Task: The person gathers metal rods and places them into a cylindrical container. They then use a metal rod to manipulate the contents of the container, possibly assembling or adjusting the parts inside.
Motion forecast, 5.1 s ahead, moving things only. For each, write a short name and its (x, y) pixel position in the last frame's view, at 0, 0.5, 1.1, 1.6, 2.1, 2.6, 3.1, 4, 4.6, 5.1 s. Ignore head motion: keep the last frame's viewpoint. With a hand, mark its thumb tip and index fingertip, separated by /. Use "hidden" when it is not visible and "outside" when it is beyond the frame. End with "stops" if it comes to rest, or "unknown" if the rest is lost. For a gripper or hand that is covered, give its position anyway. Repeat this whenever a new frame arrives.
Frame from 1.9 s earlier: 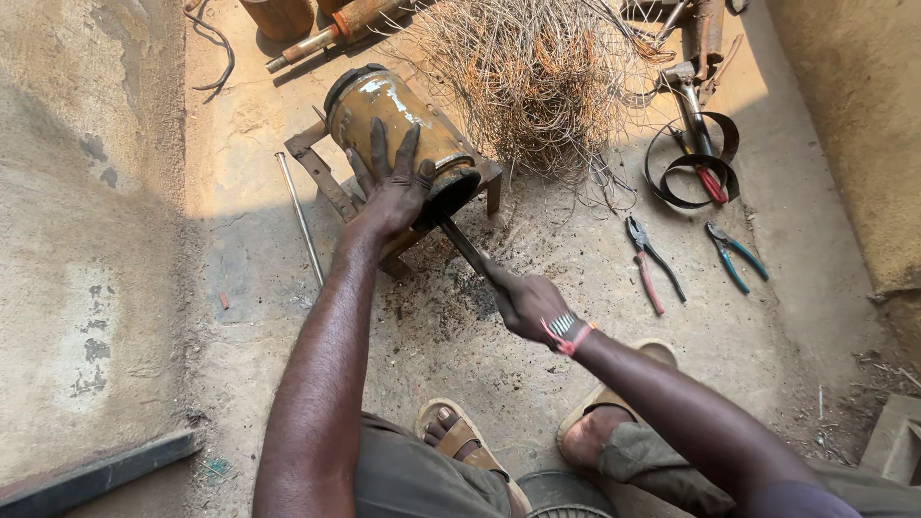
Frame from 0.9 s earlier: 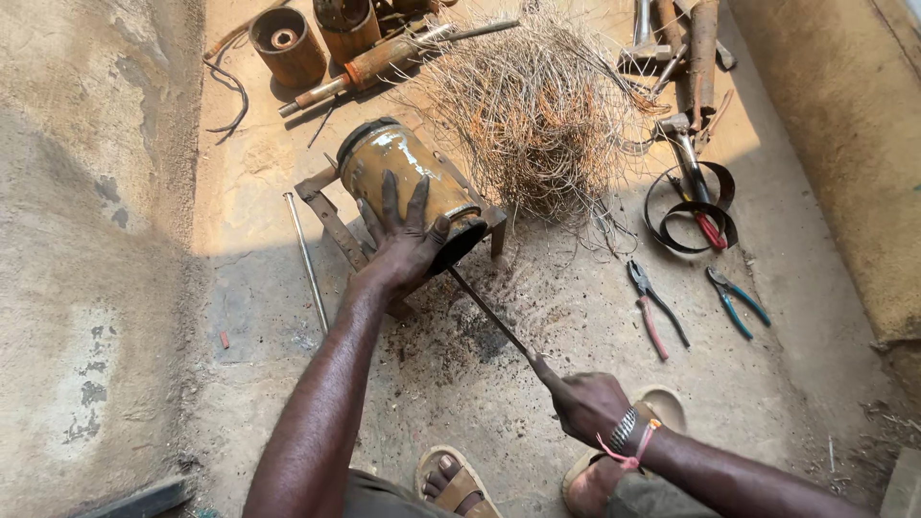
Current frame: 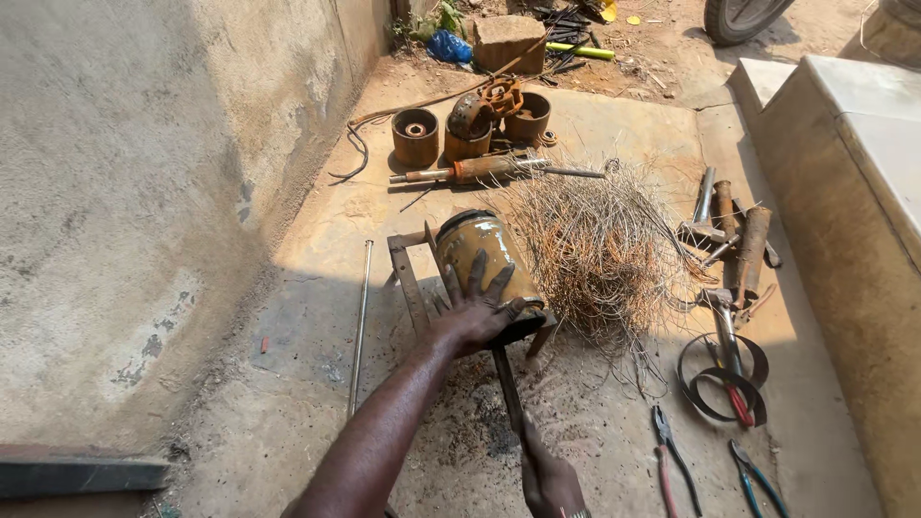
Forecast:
long dark flat metal rod: (508, 386) (510, 384) (515, 399) (511, 412) (523, 414) (519, 411) (511, 391) (488, 350) hidden hidden
left hand: (524, 304)/(507, 266) (527, 316)/(509, 264) (520, 313)/(506, 262) (508, 304)/(500, 271) (510, 302)/(502, 270) (515, 304)/(504, 267) (514, 301)/(504, 266) (503, 308)/(492, 270) stops
right hand: (528, 440)/(524, 405) (532, 435)/(524, 398) (545, 465)/(533, 420) (533, 477)/(531, 432) (553, 479)/(541, 435) (550, 477)/(534, 430) (537, 461)/(533, 414) (493, 371)/(491, 336) (487, 362)/(483, 335) (510, 354)/(497, 323)

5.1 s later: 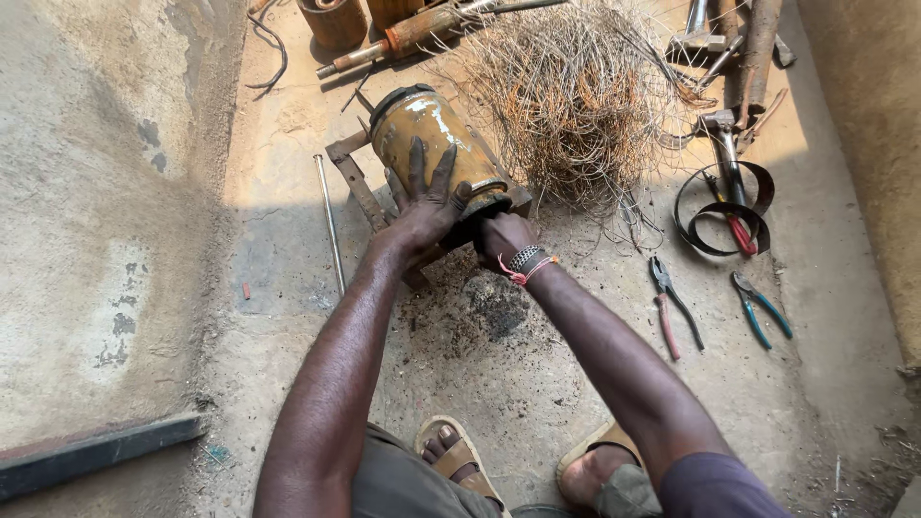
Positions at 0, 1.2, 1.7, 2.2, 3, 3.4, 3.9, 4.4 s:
long dark flat metal rod: hidden (509, 297) (460, 234) (467, 230) (481, 274) (494, 281) (485, 292) (497, 296)
right hand: (491, 235)/(470, 207) (561, 379)/(548, 335) (485, 276)/(471, 249) (492, 267)/(471, 238) (506, 319)/(496, 282) (522, 323)/(510, 285) (519, 342)/(506, 303) (548, 358)/(523, 315)

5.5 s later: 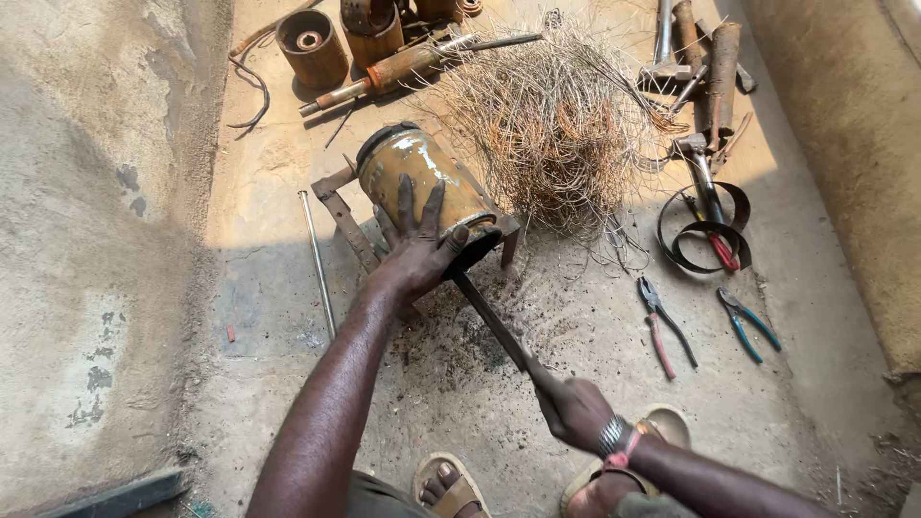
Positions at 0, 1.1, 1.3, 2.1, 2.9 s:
long dark flat metal rod: (492, 319) (483, 318) (476, 314) (472, 265) (513, 326)
left hand: (460, 235)/(434, 188) (426, 125)/(384, 131) (421, 128)/(394, 149) (458, 229)/(445, 189) (458, 213)/(449, 179)
right hand: (529, 374)/(511, 337) (527, 383)/(513, 343) (509, 365)/(497, 328) (493, 296)/(481, 274) (578, 422)/(566, 374)

